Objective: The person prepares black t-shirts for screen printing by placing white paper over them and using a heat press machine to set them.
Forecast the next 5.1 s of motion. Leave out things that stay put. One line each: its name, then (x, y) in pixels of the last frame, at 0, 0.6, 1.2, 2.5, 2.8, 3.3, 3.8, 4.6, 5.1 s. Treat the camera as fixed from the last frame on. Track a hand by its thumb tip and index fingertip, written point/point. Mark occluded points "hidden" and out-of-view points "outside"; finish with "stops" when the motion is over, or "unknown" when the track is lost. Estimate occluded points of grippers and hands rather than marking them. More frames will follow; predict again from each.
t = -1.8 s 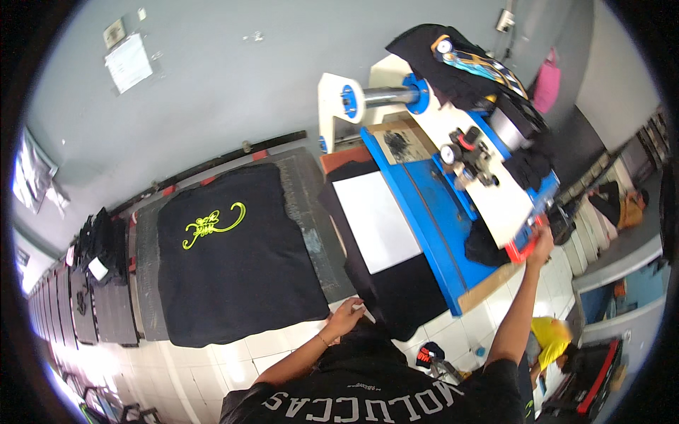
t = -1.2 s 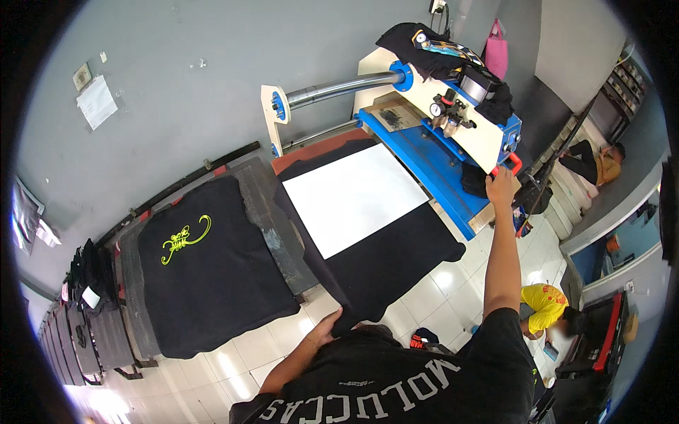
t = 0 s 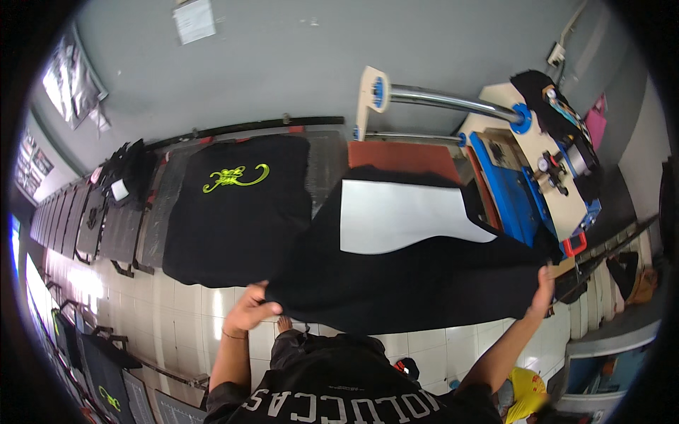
black t-shirt with neon green print: (408, 260) (203, 185) (203, 216) (216, 232) stops
white paper sheet: (408, 215) (293, 172) (213, 144) (208, 190) stops
black t-shirt with neon green print: hidden hidden hidden outside outside outside outside outside (428, 240)
left hand: (276, 307)/(275, 305) (122, 133)/(131, 133) (145, 238)/(151, 242) (197, 306)/(200, 311) (244, 313)/(243, 312) (383, 411)/(376, 412) outside outside (146, 67)/(161, 67)
right hand: (540, 268)/(536, 258) (335, 61)/(338, 60) (312, 241)/(316, 235) (343, 342)/(353, 340) (368, 413)/(384, 408) outside outside unknown

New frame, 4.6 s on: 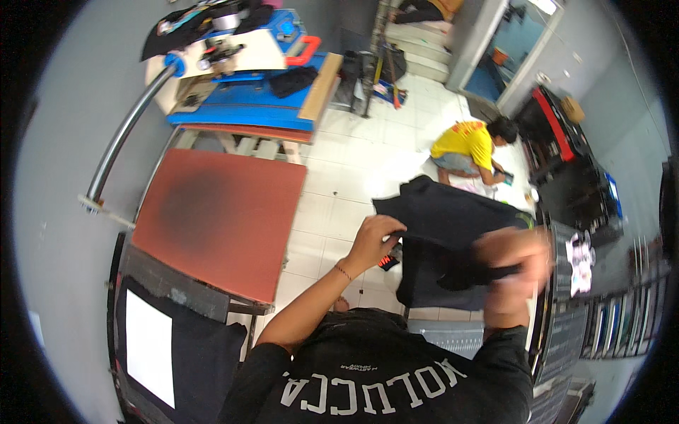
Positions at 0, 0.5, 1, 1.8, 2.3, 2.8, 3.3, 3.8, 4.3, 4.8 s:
blue and cream sliding heat press head: (244, 74) (244, 74) (244, 74) (244, 74) (244, 74) (244, 74) (244, 74) (244, 74) (241, 95) (236, 102)
black t-shirt with neon green print: (451, 228) (176, 181) (71, 220) (234, 274) stops
white paper sheet: hidden hidden hidden outside outside outside outside (192, 255) (205, 237) (217, 206)
left hand: (397, 239)/(403, 229) (48, 274)/(52, 277) unknown

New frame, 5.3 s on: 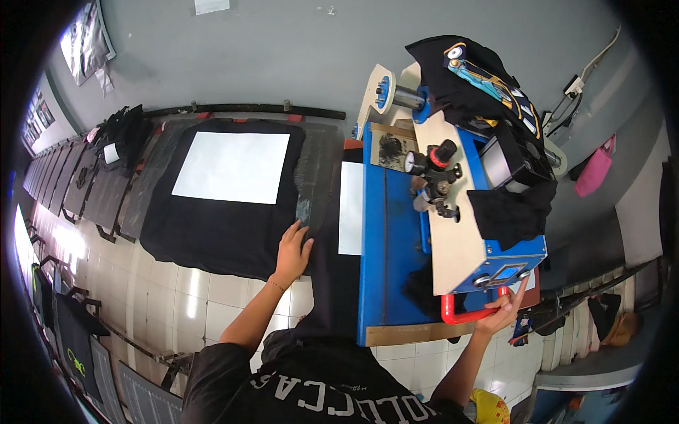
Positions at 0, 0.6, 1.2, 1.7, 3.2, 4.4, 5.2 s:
blue and cream sliding heat press head: (446, 212) (438, 216) (427, 213) stops
white paper sheet: (232, 166) (232, 166) (232, 166) (232, 163) (373, 99) (182, 281) outside
left hand: (310, 241)/(306, 229) (265, 300)/(263, 293) (184, 211)/(182, 210) (182, 184)/(181, 177) (281, 152)/(283, 139) (150, 325)/(153, 321) outside
right hand: (511, 302)/(526, 276) (513, 296)/(527, 274) (325, 260)/(322, 255) (192, 196)/(199, 182) (359, 106)/(387, 98) (373, 293)/(384, 263) (259, 300)/(256, 287)

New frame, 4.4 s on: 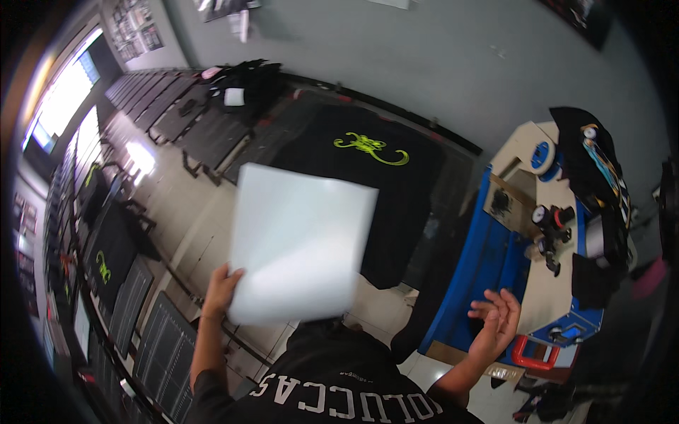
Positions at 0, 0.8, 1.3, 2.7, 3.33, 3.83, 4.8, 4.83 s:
white paper sheet: (300, 244) (220, 391) (182, 368) hidden hidden hidden hidden hidden
left hand: (243, 271)/(246, 268) (215, 421)/outside (253, 249)/(253, 253) (283, 239)/(296, 238) (316, 261)/(323, 267) (341, 267)/(346, 274) stops
right hand: (495, 308)/(505, 289) (395, 287)/(393, 275) (551, 354)/(553, 341) (543, 355)/(541, 343) (542, 345)/(559, 340) stops

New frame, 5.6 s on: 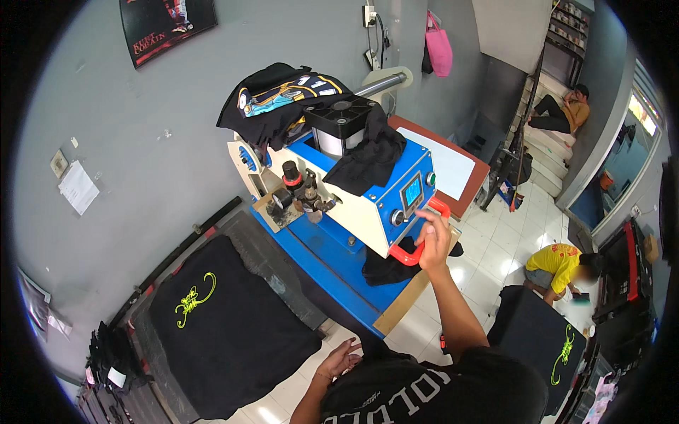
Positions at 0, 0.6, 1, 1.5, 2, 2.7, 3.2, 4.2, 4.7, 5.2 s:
blue and cream sliding heat press head: (334, 212) (334, 202) (372, 178) (409, 136) stops
black t-shirt with neon green print: (334, 310) (332, 315) (354, 281) (364, 260) (372, 254) (350, 279) (190, 325) (190, 361) (196, 362) (198, 360)
white paper sheet: hidden hidden (334, 223) (334, 223) (334, 223) (329, 231) (261, 265) (171, 307) (184, 320) (174, 332)
left hand: (346, 342)/(356, 341) (357, 341)/(363, 340) (365, 348)/(372, 344) (367, 357)/(367, 349) (362, 363)/(354, 354) (277, 379)/(273, 367) (90, 336)/(96, 329) (207, 420)/(214, 420) outside/(219, 423) (255, 422)/(257, 423)
right hand: (428, 226)/(418, 215) (431, 237)/(423, 243) (458, 191)/(450, 200) (460, 161)/(465, 157) (463, 165)/(467, 157) (477, 188)/(463, 185) (212, 164)/(213, 166) (306, 337)/(314, 345) (310, 348)/(321, 350) (390, 391)/(399, 380)

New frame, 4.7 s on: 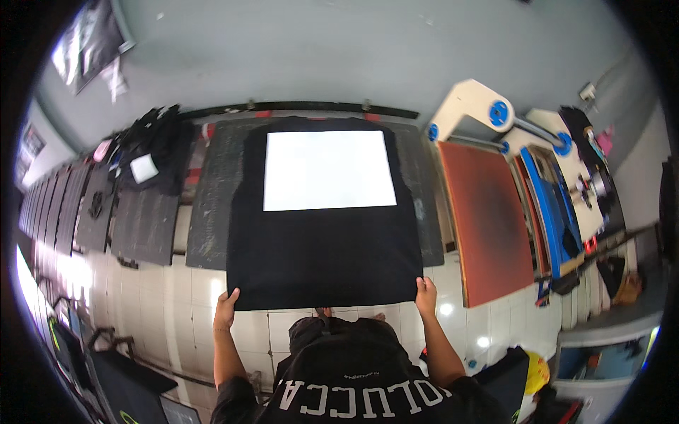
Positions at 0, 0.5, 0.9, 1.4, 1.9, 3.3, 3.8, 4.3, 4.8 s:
white paper sheet: (328, 170) (308, 172) stops
black t-shirt with neon green print: (504, 376) (504, 376) (520, 408) (545, 416) (543, 419) (531, 246) (461, 106) (515, 270) (462, 293)
left hand: (237, 289)/(243, 289) (265, 304)/(263, 305) (384, 313)/(379, 310) (465, 381)/(459, 384) (456, 386)/(452, 385) (522, 97)/(498, 75) outside (333, 310)/(334, 306) (341, 346)/(333, 335)
right hand: (419, 277)/(420, 285) (417, 354)/(428, 349) (442, 375)/(447, 376) (451, 389)/(458, 393) (457, 391)/(455, 396) unknown

